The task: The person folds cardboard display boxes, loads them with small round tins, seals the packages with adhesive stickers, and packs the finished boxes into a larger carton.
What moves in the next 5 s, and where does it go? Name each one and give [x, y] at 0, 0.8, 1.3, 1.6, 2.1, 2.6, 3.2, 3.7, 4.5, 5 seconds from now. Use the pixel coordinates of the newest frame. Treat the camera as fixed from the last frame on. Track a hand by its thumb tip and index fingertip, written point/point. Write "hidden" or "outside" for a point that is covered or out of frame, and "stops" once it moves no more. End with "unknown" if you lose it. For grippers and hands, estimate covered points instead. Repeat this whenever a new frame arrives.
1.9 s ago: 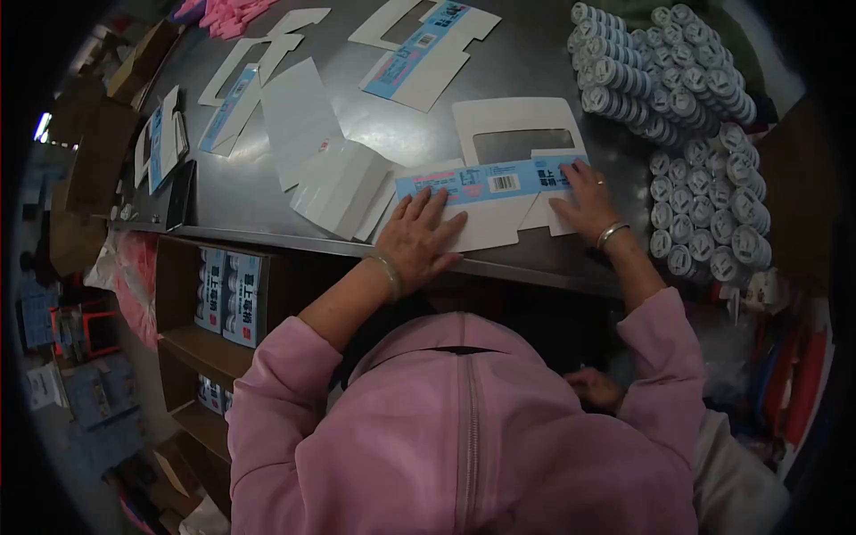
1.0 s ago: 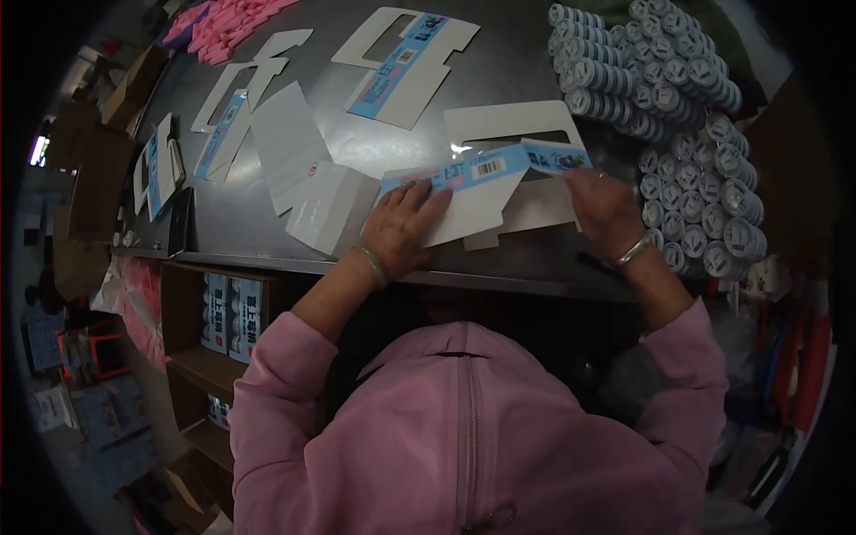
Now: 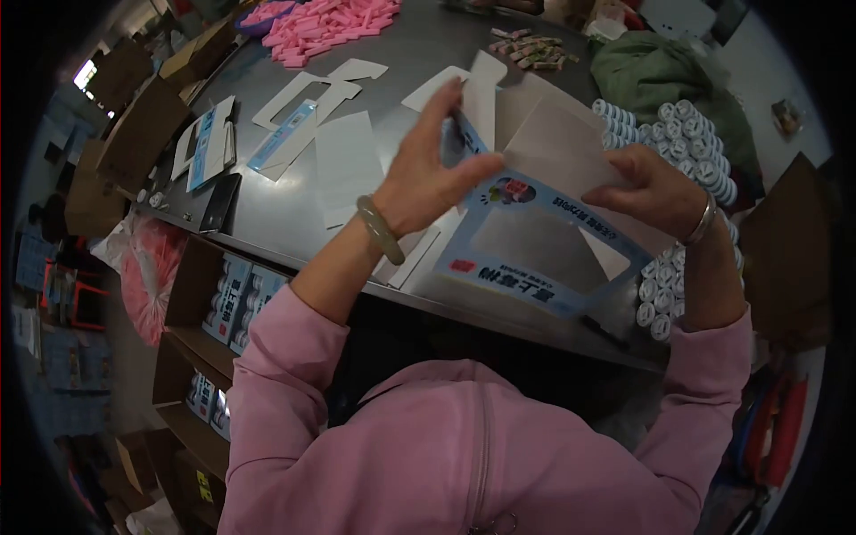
blue and white cardboard display box: [542, 194] [527, 243] [521, 252] [511, 252] [504, 243] [492, 252] [494, 249] [498, 254] [507, 280] [518, 277]
left hand: [498, 158]/[455, 84] [455, 231]/[456, 195] [449, 254]/[456, 217] [510, 322]/[533, 300] [493, 276]/[505, 251] [497, 303]/[505, 272] [442, 227]/[422, 191] [456, 241]/[442, 198] [490, 262]/[475, 228] [500, 255]/[499, 219]
right hand: [589, 195]/[577, 185] [505, 288]/[499, 274] [510, 296]/[506, 276] [518, 280]/[516, 278] [567, 255]/[565, 238] [549, 247]/[541, 234] [531, 253]/[552, 232] [527, 268]/[553, 243] [544, 275]/[550, 248] [557, 272]/[553, 268]

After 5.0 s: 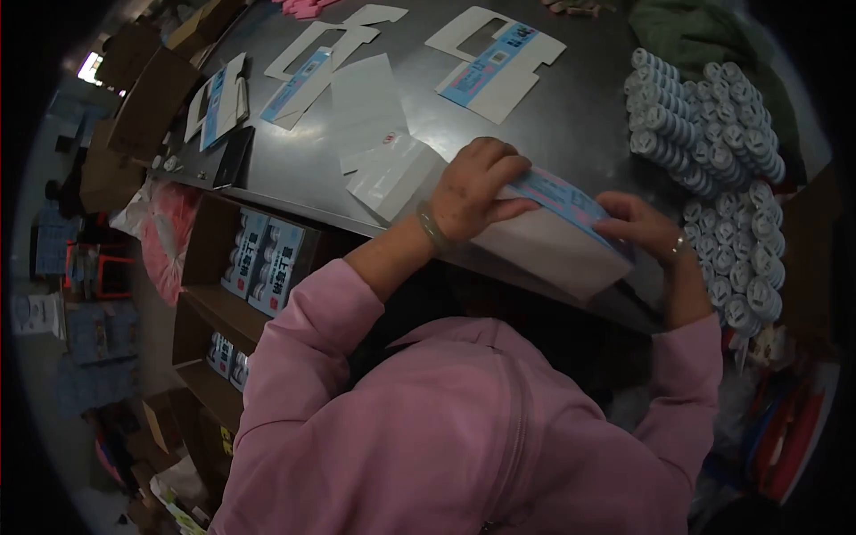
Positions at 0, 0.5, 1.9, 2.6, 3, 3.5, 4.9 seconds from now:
blue and white cardboard display box: [551, 230] [551, 187] [530, 187] [526, 187] [526, 186] [528, 185] [530, 170]
bunch of small round tins: [653, 74] [653, 74] [653, 74] [654, 78] [653, 78] [656, 76] [497, 185]
white folded sticker sheet: [393, 177] [413, 175] [357, 167] stops
left hand: [531, 203]/[531, 163] [408, 187]/[386, 151] [445, 164]/[445, 147] [434, 177]/[445, 164] [435, 178]/[445, 165] [439, 178]/[446, 164] [445, 182]/[451, 159]
right hand: [594, 228]/[589, 224] [563, 264]/[563, 250] [643, 136]/[670, 117] [632, 91]/[681, 79] [634, 92]/[677, 77] [644, 92]/[683, 76] [527, 224]/[499, 150]

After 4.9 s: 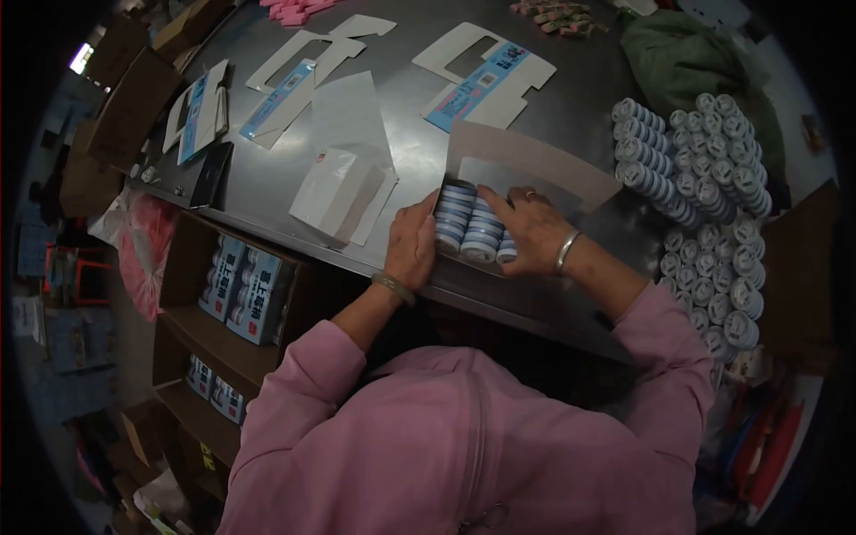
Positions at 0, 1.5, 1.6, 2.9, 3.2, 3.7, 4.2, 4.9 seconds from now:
blue and white cardboard display box: [515, 207] [510, 222] [511, 223] [520, 219] [519, 221] [513, 225] [507, 260] [500, 267]
bunch of small round tins: [481, 225] [517, 242] [517, 242] [517, 242] [517, 242] [511, 240] stops
left hand: [428, 218]/[435, 193] [340, 399]/[339, 398] [341, 396]/[338, 396] [472, 226]/[454, 183] [478, 229]/[455, 181] [446, 192]/[439, 165] [427, 233]/[442, 209] [463, 288]/[490, 238]
right hand: [509, 261]/[485, 186] [578, 267]/[579, 260] [578, 268]/[581, 260] [551, 251]/[578, 218] [543, 251]/[577, 218] [573, 238]/[582, 215] [580, 275]/[572, 249] [524, 315]/[536, 256]

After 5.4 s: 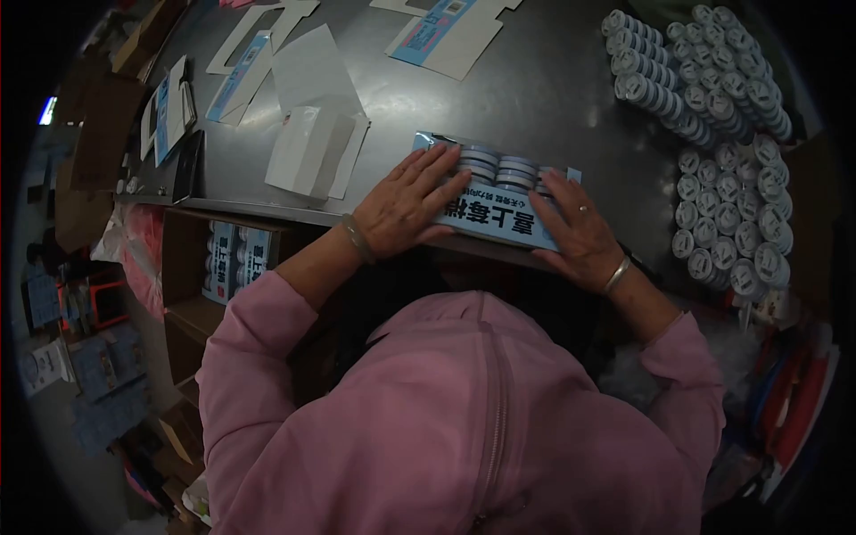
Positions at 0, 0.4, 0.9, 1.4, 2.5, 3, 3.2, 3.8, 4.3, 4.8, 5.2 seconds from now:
blue and white cardboard display box: [495, 195] [493, 193] [494, 190] [492, 192] [480, 191] [462, 222] stops
white folded sticker sheet: [309, 152] [309, 152] [309, 152] [309, 152] [323, 146] [352, 208] [346, 205] [361, 246] [358, 250] [362, 260] [292, 143]
small round red sticker: hidden hidden hidden hidden [283, 122] [347, 148] [359, 151] [360, 169] [375, 188] [368, 192] [478, 151]
left hand: [440, 227]/[471, 169] [417, 217]/[439, 178] [421, 216]/[439, 179] [421, 226]/[440, 179] [288, 124]/[275, 130] [349, 164]/[348, 159] [339, 167]/[350, 163] [344, 175]/[360, 162] [355, 194]/[371, 184] [351, 195]/[371, 182] [242, 104]/[247, 100]
right hand: [542, 250]/[532, 193] [554, 250]/[538, 209] [555, 250]/[540, 208] [554, 254]/[538, 212] [494, 228]/[459, 204] [352, 138]/[351, 121] [363, 141]/[363, 134] [384, 172]/[357, 157] [394, 186]/[375, 166] [387, 195]/[374, 181] [487, 144]/[488, 137]

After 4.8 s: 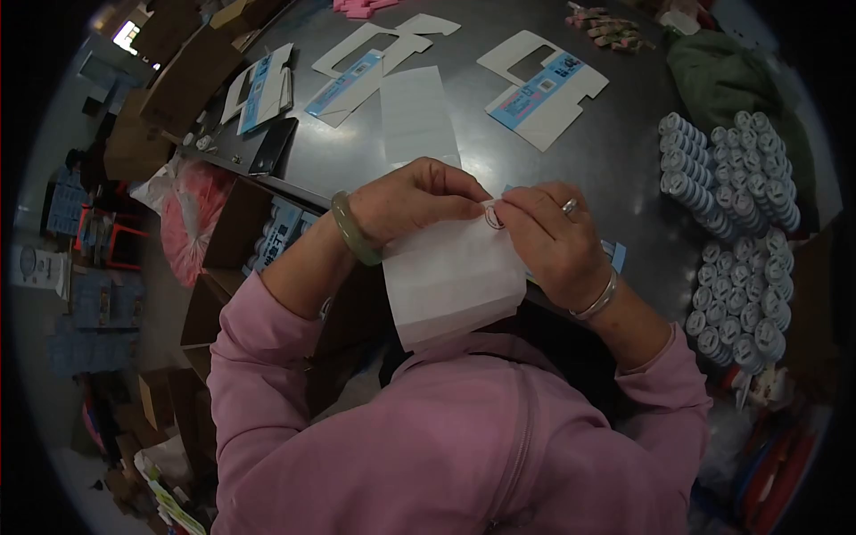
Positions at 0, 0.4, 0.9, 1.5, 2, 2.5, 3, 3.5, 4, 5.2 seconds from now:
blue and white cardboard display box: [609, 257] [609, 257] [561, 243] [570, 238] [569, 239] [575, 247] [557, 249] [566, 228] [236, 293] [292, 279]
bunch of small round tins: [561, 230] [561, 230] [561, 230] [561, 230] [561, 230] [561, 230] [562, 229] [561, 200] [287, 265] [313, 271]
white folded sticker sheet: [453, 274] [396, 161] [373, 152] stops
small round red sticker: [494, 217] [573, 210] [574, 279] [558, 286] [552, 283] [553, 283] [553, 283] [573, 277] [354, 284] [344, 285]
left hand: [479, 215]/[494, 211] [372, 108]/[371, 107] [528, 282]/[547, 265] [530, 278]/[542, 268] [530, 278]/[542, 268] [528, 278]/[541, 269] [501, 234]/[500, 202] [486, 177]/[424, 112] [295, 240]/[319, 234] [326, 253]/[326, 260]
right hand: [509, 223]/[506, 209] [582, 206]/[581, 202] [582, 275]/[582, 275] [561, 290]/[566, 286] [559, 287]/[564, 282] [548, 281]/[551, 279] [599, 282]/[613, 264] [666, 235]/[669, 203] [511, 235]/[508, 186] [524, 282]/[526, 254]

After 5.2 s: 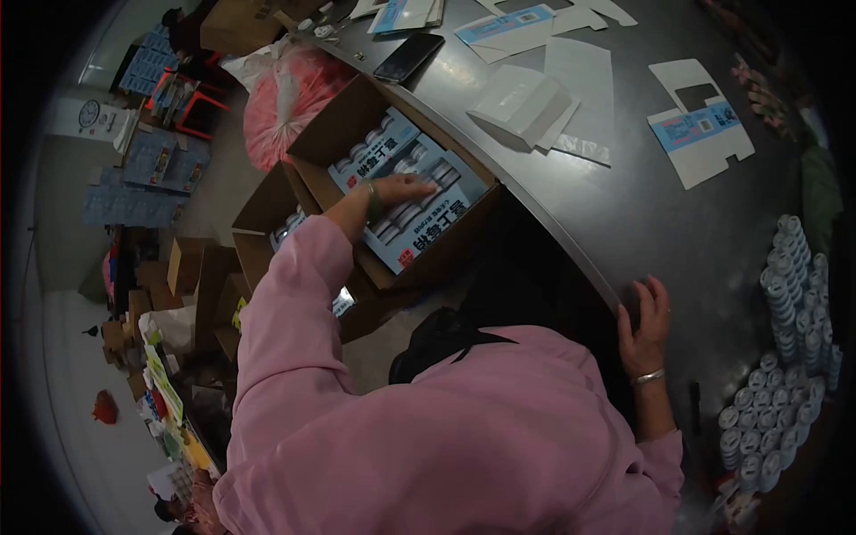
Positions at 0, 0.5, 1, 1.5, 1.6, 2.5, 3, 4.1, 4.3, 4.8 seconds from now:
blue and white cardboard display box: [423, 211] [445, 214] [524, 232] stops
bunch of small round tins: [415, 201] [449, 202] [447, 216] stops
flat blue and white box blank: [697, 123] [697, 123] [697, 123] [714, 130] [714, 130] [773, 158] [745, 132] [710, 97] [684, 74] [659, 26]
flat blue and white box blank: hidden hidden hidden hidden hidden hidden [730, 209] [719, 250] [719, 250] [671, 258]
left hand: [438, 188]/[429, 193] [434, 215]/[432, 189] [427, 150]/[422, 149] [667, 171]/[696, 158] [671, 166]/[692, 153] [737, 79]/[743, 73] [742, 74]/[736, 62] [674, 11]/[671, 42] outside/[632, 19] outside
right hand: [626, 308]/[640, 283] [625, 310]/[642, 287] [624, 313]/[644, 290] [622, 314]/[640, 295] [622, 313]/[641, 295] [791, 264]/[812, 251] [790, 187]/[816, 168] [757, 163]/[779, 133] [754, 190]/[791, 176] [701, 268]/[722, 235]

